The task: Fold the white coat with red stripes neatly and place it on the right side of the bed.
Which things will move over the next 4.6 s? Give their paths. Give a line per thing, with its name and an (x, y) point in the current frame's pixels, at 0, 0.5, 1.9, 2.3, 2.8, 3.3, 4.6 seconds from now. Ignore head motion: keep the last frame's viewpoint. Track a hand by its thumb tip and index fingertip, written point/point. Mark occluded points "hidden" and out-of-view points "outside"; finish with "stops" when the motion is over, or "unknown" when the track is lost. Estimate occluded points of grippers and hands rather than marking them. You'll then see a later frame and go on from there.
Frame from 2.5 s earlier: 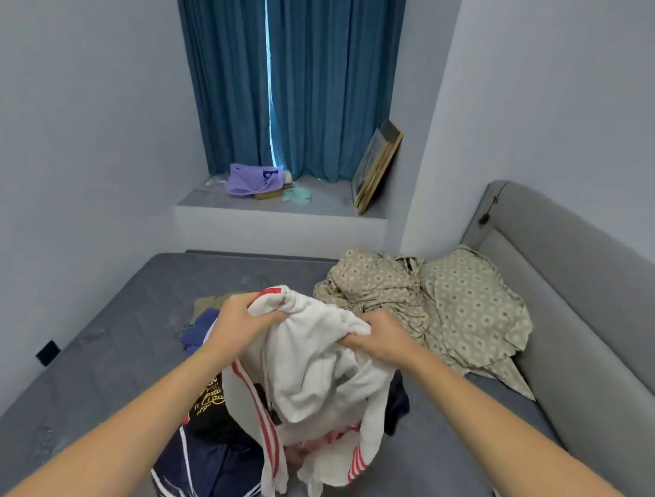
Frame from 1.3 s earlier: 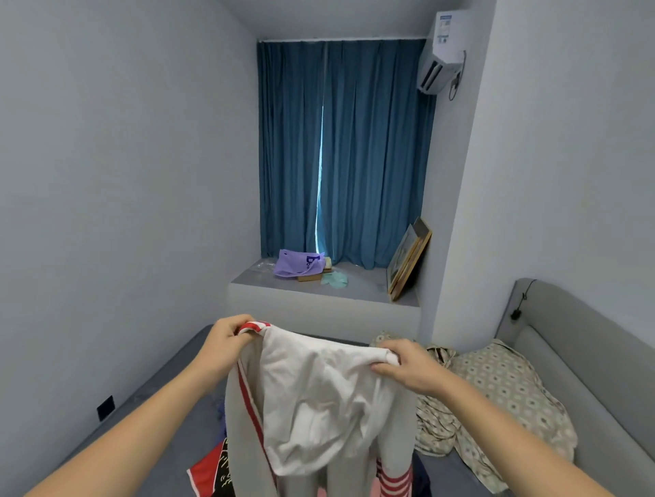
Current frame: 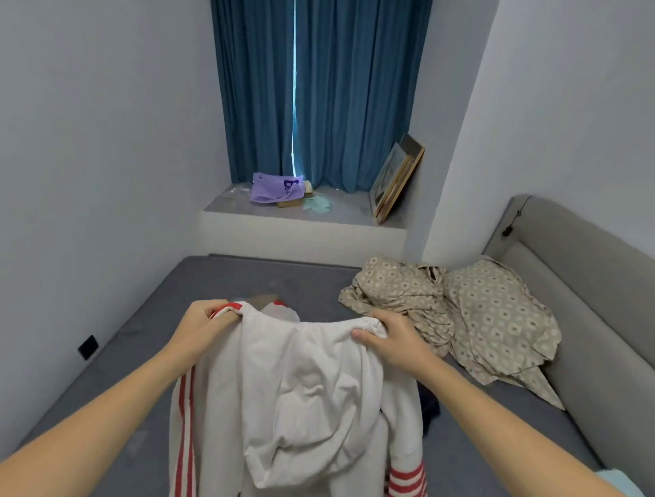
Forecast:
white hooded coat with red stripes: (302, 420) (293, 422) (295, 426) (296, 425) (295, 424) (302, 421) (334, 421)
left hand: (246, 312)/(244, 329) (263, 351)/(265, 356) (277, 365)/(275, 362) (284, 368)/(273, 366) (276, 363)/(278, 350) (324, 379)/(331, 372) (388, 382)/(387, 379)
right hand: (355, 332)/(367, 335) (326, 351)/(332, 352) (339, 376)/(342, 373) (324, 382)/(332, 391) (327, 381)/(337, 375) (340, 390)/(342, 384) (403, 393)/(414, 404)

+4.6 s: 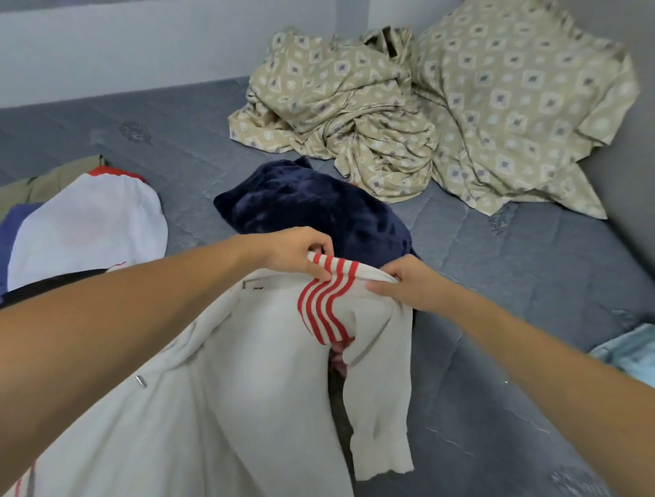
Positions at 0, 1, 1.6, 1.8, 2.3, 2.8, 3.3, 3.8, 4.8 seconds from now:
white hooded coat with red stripes: (225, 395) (237, 362) (240, 359) (237, 370) (231, 393) (258, 389) (262, 370) (251, 353) (255, 352)
left hand: (332, 273)/(329, 267) (386, 227)/(367, 239) (379, 225)/(366, 236) (377, 225)/(364, 232) (289, 271)/(278, 240) (57, 398)/(43, 368) outside outside outside
right hand: (366, 285)/(389, 299) (495, 251)/(516, 254) (479, 254)/(494, 260) (493, 243)/(496, 244) (374, 268)/(371, 236) (77, 358)/(72, 330) (18, 371)/(27, 362) outside/(10, 320) (21, 306)/(29, 300)

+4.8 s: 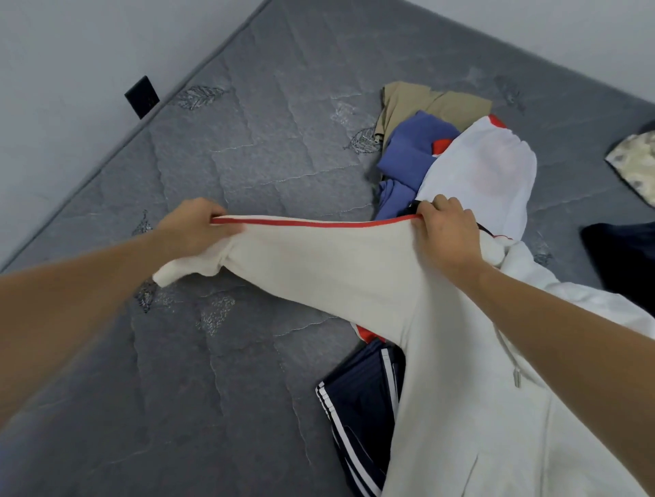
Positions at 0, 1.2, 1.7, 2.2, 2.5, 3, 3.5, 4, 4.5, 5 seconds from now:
white hooded coat with red stripes: (491, 374) (415, 333) (415, 333) outside outside outside (607, 474) (453, 363) (431, 363) (470, 352)
left hand: (239, 227)/(223, 238) outside outside outside outside outside (533, 282)/(521, 304) (232, 227)/(224, 251) (173, 243)/(170, 237) (370, 253)/(363, 256)
right hand: (425, 221)/(426, 217) outside outside outside outside outside (643, 337)/outside (341, 233)/(357, 240) (288, 242)/(305, 238) (438, 250)/(433, 241)

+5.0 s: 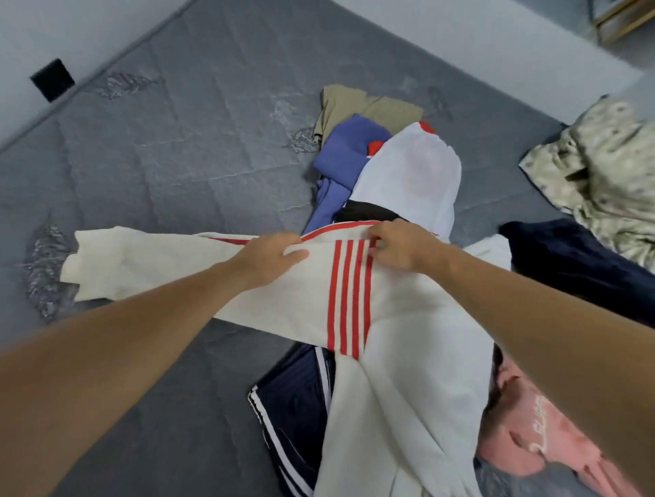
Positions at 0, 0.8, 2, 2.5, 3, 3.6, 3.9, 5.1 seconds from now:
white hooded coat with red stripes: (399, 343) (391, 385) (397, 423) (408, 439) (404, 407) (404, 407) (406, 365) (417, 368)
left hand: (305, 251)/(300, 255) (386, 322)/(392, 289) outside outside outside (136, 284)/(134, 294) (126, 249)/(111, 261) (263, 277)/(257, 274)
right hand: (370, 247)/(367, 238) (407, 354)/(409, 321) outside outside outside (246, 342)/(259, 287) (193, 303)/(216, 254) (266, 255)/(280, 247)

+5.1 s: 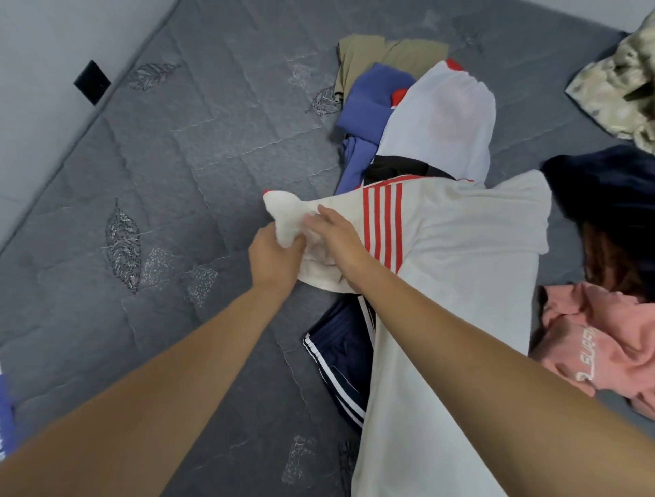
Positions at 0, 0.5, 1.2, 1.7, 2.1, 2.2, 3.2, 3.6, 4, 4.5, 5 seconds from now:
white hooded coat with red stripes: (455, 307) (452, 343) (448, 350) (444, 360) (473, 416) (474, 416) (450, 370) (460, 368) (473, 329) (455, 297) (455, 300)
left hand: (302, 237)/(296, 235) (494, 259)/(500, 238) (413, 423)/(412, 364) outside outside outside (344, 495)/(410, 495) outside/(409, 495) (415, 373)/(417, 369) (422, 423)/(445, 365) (382, 403)/(425, 346)
right hand: (302, 216)/(315, 209) (499, 211)/(491, 216) (489, 399)/(505, 351) outside/(489, 496) outside outside outside outside (522, 389)/(533, 405) (467, 431)/(468, 361) (488, 427)/(459, 373)

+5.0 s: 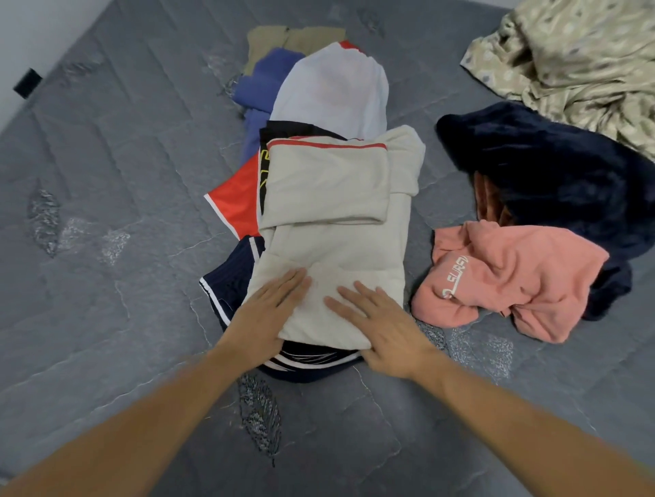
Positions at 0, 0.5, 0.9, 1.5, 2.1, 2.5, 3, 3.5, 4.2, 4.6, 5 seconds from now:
white hooded coat with red stripes: (335, 238) (333, 289) (338, 311) (361, 247) (356, 241) (363, 239) (373, 261) (423, 316) (569, 468) outside outside
left hand: (273, 335)/(304, 277) (259, 402)/(300, 355) (249, 431)/(274, 422) (331, 186)/(326, 178) (323, 211)/(295, 232) (321, 205)/(302, 193) (328, 243)/(291, 221) (366, 297)/(337, 309) (523, 418)/(499, 407) (630, 455)/(617, 431) outside
right hand: (368, 347)/(331, 296) (384, 410)/(348, 368) (401, 445)/(364, 409) (428, 239)/(441, 217) (408, 206)/(424, 224) (414, 205)/(428, 201) (430, 228)/(442, 217) (489, 285)/(497, 264) outside outside outside

